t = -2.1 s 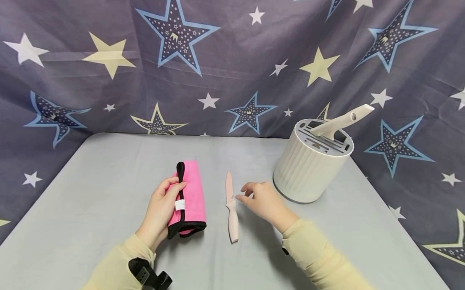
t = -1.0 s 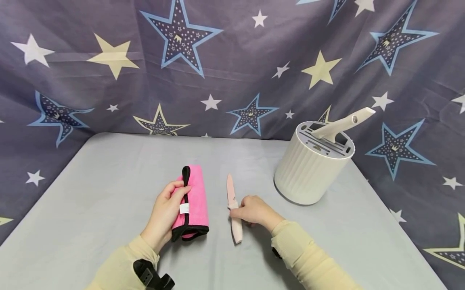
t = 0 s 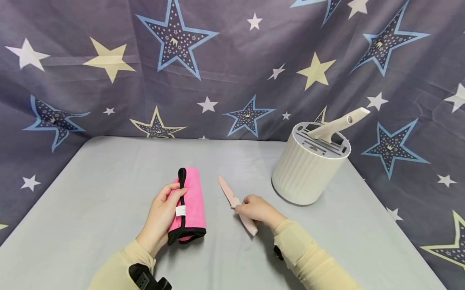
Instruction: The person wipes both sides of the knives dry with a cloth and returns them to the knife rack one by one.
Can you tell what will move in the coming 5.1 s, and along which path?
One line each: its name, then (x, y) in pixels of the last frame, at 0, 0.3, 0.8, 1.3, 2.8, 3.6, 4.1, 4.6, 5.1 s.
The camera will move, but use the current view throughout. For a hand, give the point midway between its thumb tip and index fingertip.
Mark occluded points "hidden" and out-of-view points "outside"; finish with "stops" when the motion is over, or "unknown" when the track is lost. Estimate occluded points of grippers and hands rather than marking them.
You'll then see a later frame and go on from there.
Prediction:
pink cloth with black trim: (190, 205) (190, 203) (190, 201) (192, 192) (207, 184) (204, 181) (199, 179) (189, 177) (189, 178)
left hand: (182, 187) (182, 186) (183, 184) (187, 183) (206, 199) (201, 196) (196, 193) (185, 190) (184, 191)

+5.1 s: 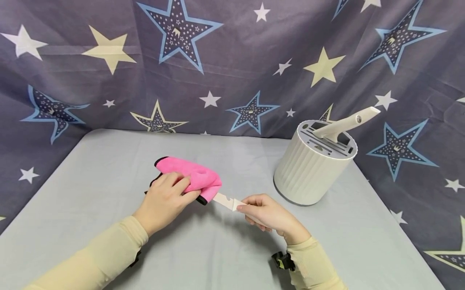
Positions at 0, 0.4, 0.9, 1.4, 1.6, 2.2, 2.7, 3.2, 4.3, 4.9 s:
pink cloth with black trim: (190, 176) (191, 177) (191, 178) (198, 182) (200, 184) (200, 184) (189, 180) (184, 180) (201, 186) (198, 184)
left hand: (185, 189) (186, 192) (188, 193) (196, 197) (198, 199) (199, 199) (188, 194) (183, 192) (200, 200) (196, 198)

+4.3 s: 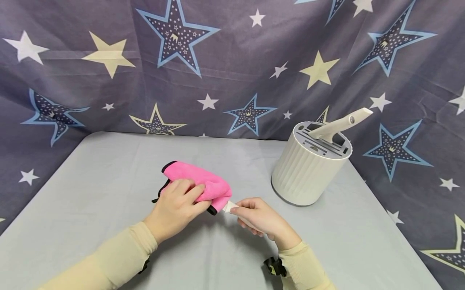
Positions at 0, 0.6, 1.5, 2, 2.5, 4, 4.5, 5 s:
pink cloth with black trim: (198, 183) (194, 181) (179, 177) (188, 167) (185, 171) (215, 192) (213, 192) (206, 188)
small pale pink knife: (229, 207) (229, 207) (233, 208) (236, 202) (238, 191) (233, 186) (233, 188) (234, 191)
left hand: (196, 197) (192, 195) (180, 187) (179, 176) (178, 168) (203, 175) (200, 175) (192, 172)
right hand: (225, 212) (227, 212) (231, 213) (234, 208) (235, 199) (230, 190) (233, 195) (235, 197)

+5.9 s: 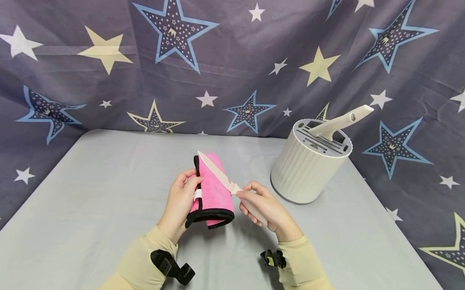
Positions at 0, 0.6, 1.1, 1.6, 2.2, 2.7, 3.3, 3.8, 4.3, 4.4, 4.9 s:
pink cloth with black trim: (211, 190) (215, 194) (206, 188) (197, 183) (208, 192) (210, 197) (211, 191) (209, 188) (213, 189) (215, 191) (222, 200)
small pale pink knife: (233, 188) (234, 188) (232, 190) (230, 192) (229, 191) (227, 190) (227, 185) (223, 182) (225, 177) (227, 176) (236, 171)
left hand: (197, 174) (203, 178) (193, 172) (182, 168) (194, 177) (197, 179) (196, 174) (197, 171) (204, 172) (206, 173) (214, 181)
right hand: (234, 194) (235, 194) (232, 197) (231, 197) (230, 197) (227, 197) (224, 192) (219, 190) (220, 185) (221, 183) (230, 175)

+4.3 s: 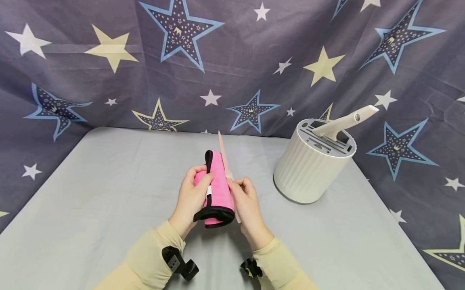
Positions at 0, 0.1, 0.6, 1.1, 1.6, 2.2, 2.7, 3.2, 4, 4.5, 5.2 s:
pink cloth with black trim: (217, 188) (218, 189) (226, 199) (225, 200) (216, 191) (215, 190) (222, 199) (228, 207) (223, 201) (219, 197) (215, 195)
small pale pink knife: (229, 176) (230, 175) (239, 170) (240, 170) (228, 177) (227, 178) (235, 172) (241, 168) (236, 172) (233, 173) (238, 172)
left hand: (208, 171) (209, 172) (218, 180) (218, 180) (207, 172) (205, 172) (213, 180) (219, 187) (215, 180) (208, 177) (202, 175)
right hand: (224, 183) (224, 182) (234, 174) (235, 175) (224, 182) (223, 184) (230, 177) (237, 173) (232, 177) (226, 179) (228, 179)

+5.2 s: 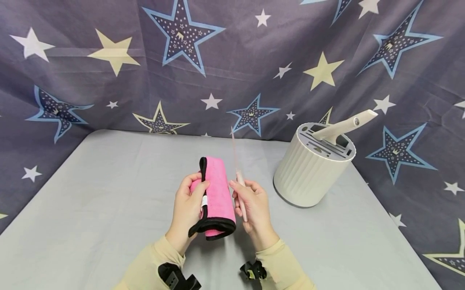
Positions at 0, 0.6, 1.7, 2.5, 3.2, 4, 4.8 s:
pink cloth with black trim: (215, 197) (216, 199) (219, 198) (225, 204) (230, 221) (229, 213) (225, 207)
small pale pink knife: (238, 175) (240, 172) (236, 178) (237, 178) (248, 174) (242, 177) (236, 181)
left hand: (203, 178) (204, 179) (209, 177) (218, 183) (229, 199) (224, 192) (217, 187)
right hand: (229, 182) (230, 180) (231, 182) (232, 185) (243, 181) (236, 183) (231, 186)

